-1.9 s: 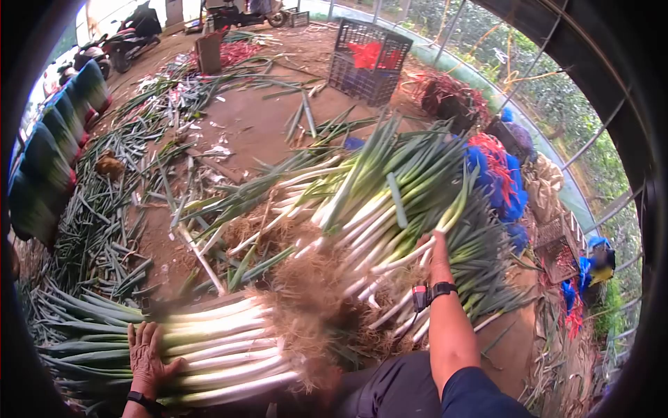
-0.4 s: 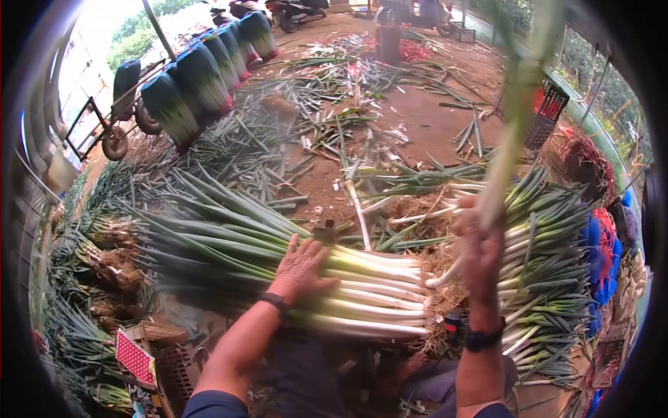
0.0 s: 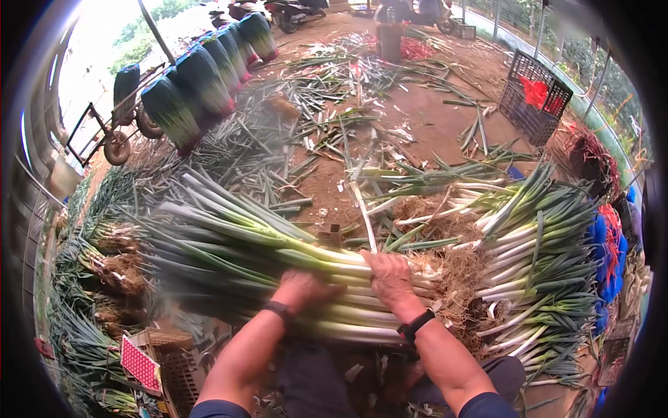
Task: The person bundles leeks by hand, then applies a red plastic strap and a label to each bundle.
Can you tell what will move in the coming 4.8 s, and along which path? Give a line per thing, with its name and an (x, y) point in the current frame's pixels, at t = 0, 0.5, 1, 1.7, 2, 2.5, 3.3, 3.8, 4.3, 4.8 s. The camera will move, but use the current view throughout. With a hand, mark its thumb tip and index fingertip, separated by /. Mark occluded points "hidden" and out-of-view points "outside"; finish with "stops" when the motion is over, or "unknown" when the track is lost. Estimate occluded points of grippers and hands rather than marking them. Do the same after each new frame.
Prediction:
long leek with roots: (318, 260) (342, 254) (335, 256) (326, 251) (324, 252) (305, 244) (297, 246) (315, 245) (340, 253) hidden
left hand: (342, 287)/(326, 272) (344, 287)/(330, 264) (342, 288)/(326, 265) (332, 258)/(323, 237) (332, 255)/(313, 238) (289, 210)/(276, 217) (242, 225)/(239, 227) (284, 221)/(274, 224) (336, 265)/(337, 248) (353, 296)/(344, 253)
right hand: (376, 270)/(363, 253) (400, 271)/(394, 255) (400, 272)/(398, 256) (393, 270)/(398, 265) (398, 276)/(399, 273) (399, 272)/(402, 272) (401, 272)/(405, 272) (397, 273)/(400, 270) (395, 284)/(394, 273) (390, 287)/(390, 269)

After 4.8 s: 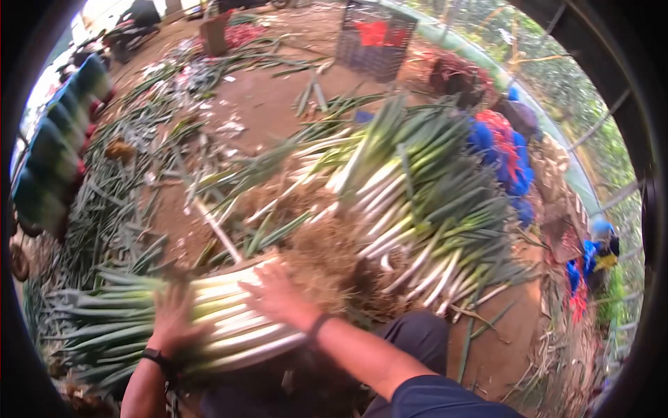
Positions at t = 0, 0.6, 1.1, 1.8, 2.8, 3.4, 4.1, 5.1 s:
long leek with roots: hidden (407, 233) (400, 187) (445, 184) (147, 306) (158, 292) (157, 287) (161, 291)
left hand: (214, 328)/(190, 287) (214, 326)/(188, 288) (213, 327)/(187, 289) (214, 325)/(188, 288) (209, 319)/(188, 283) (211, 321)/(188, 290) (159, 294)/(145, 285) (161, 296)/(156, 287)
right hand: (247, 301)/(241, 281) (373, 227)/(371, 225) (387, 187)/(381, 192) (448, 187)/(440, 185) (172, 303)/(163, 288) (215, 277)/(219, 266) (221, 282)/(234, 270) (227, 284)/(236, 275)

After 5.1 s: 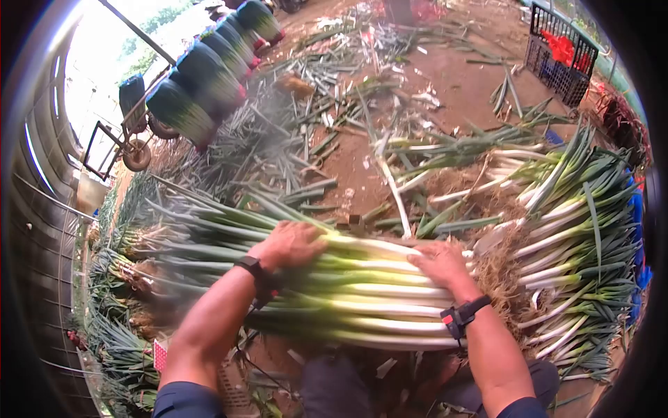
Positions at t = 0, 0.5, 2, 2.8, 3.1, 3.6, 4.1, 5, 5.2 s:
long leek with roots: (334, 239) (338, 236) (315, 229) hidden hidden hidden hidden hidden hidden
long leek with roots: hidden hidden hidden hidden (565, 269) (573, 233) hidden (326, 229) (333, 233)
left hand: (328, 244)/(322, 231) (329, 244)/(329, 229) (301, 228)/(289, 219) (363, 286)/(345, 244) (365, 286)/(345, 242) (367, 284)/(351, 240) (365, 281)/(353, 243) (364, 280)/(354, 249) (350, 261)/(341, 236)
right hand: (409, 259)/(417, 252) (412, 257)/(419, 250) (413, 256)/(416, 253) (482, 248)/(474, 235) (534, 252)/(531, 250) (557, 231)/(553, 230) unknown

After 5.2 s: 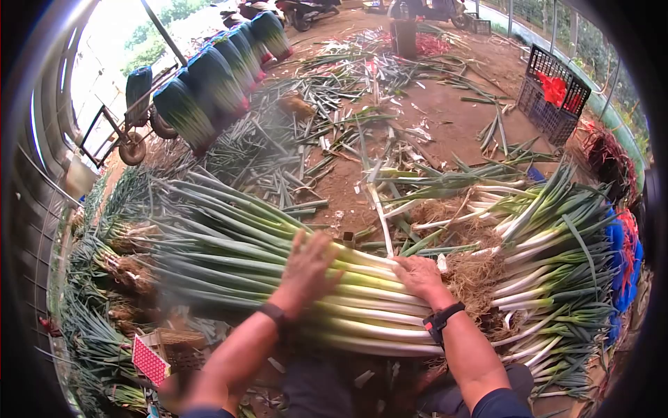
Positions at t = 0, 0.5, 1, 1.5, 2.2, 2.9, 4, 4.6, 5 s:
long leek with roots: (329, 247) (330, 250) (343, 252) (342, 253) (342, 253) hidden hidden hidden hidden
long leek with roots: hidden hidden hidden hidden hidden hidden (551, 266) (356, 185) (346, 261)
left hand: (342, 272)/(335, 250) (334, 263)/(327, 234) (341, 271)/(338, 244) (346, 297)/(344, 266) (355, 299)/(349, 278) (354, 297)/(346, 272) stops
right hand: (394, 270)/(394, 261) (403, 272)/(406, 267) (404, 289)/(409, 266) (407, 293)/(403, 283) (411, 299)/(414, 289) (446, 289)/(442, 287) (542, 270)/(533, 272) (410, 253)/(412, 232) (372, 280)/(371, 263)

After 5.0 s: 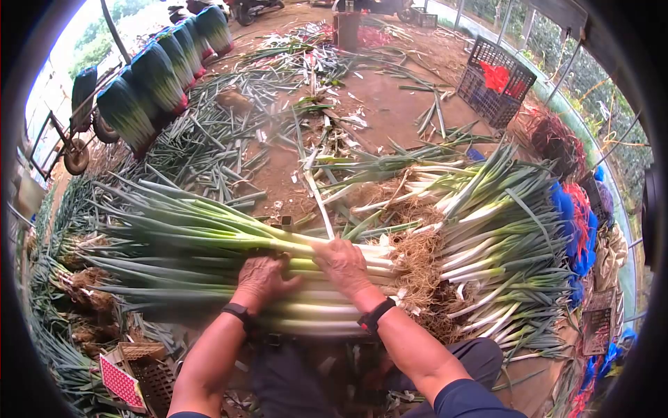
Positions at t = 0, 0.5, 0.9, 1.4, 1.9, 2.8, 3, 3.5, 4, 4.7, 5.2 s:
long leek with roots: (287, 246) (273, 241) (280, 238) (280, 235) (280, 235) hidden hidden hidden hidden hidden hidden
long leek with roots: hidden hidden hidden hidden hidden hidden (479, 266) (483, 234) (548, 225) (260, 251) (277, 241)
left hand: (300, 279)/(287, 258) (298, 278)/(286, 262) (291, 270)/(284, 241) (285, 270)/(277, 244) (288, 275)/(278, 243) (298, 287)/(282, 243) (296, 286)/(282, 242) (298, 284)/(284, 242) stops
right hand: (316, 262)/(312, 245) (324, 259)/(321, 245) (326, 266)/(318, 254) (344, 258)/(338, 255) (364, 269)/(360, 261) (461, 243)/(454, 245) (455, 253)/(453, 250) (471, 231)/(469, 231) (543, 223)/(532, 223) (313, 263)/(312, 252) (317, 250)/(318, 244)

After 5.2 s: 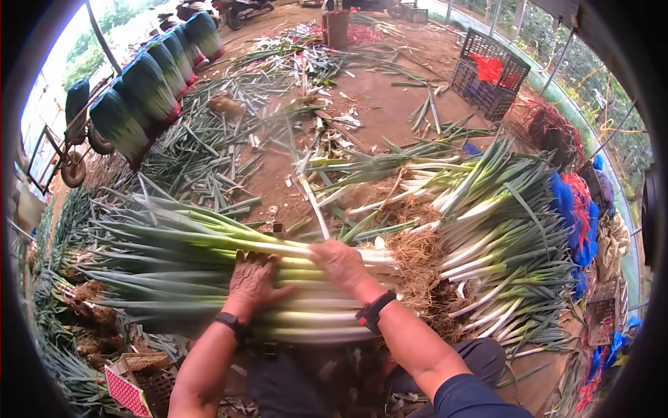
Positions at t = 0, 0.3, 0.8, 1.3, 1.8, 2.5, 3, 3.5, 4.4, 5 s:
left hand: (296, 289)/(276, 254) (291, 288)/(276, 255) (279, 270)/(266, 244) (283, 277)/(266, 241) (284, 317)/(281, 274) (293, 301)/(295, 253) (292, 308)/(291, 266) (327, 285)/(328, 244) (330, 290)/(325, 249) (328, 289)/(322, 247)
right hand: (310, 257)/(311, 250) (316, 256)/(318, 248) (319, 258)/(320, 254) (322, 299)/(334, 264) (326, 297)/(333, 265) (326, 299)/(337, 266) (325, 301)/(335, 268) (324, 295)/(331, 270) (396, 309)/(395, 313) (543, 275)/(533, 279)

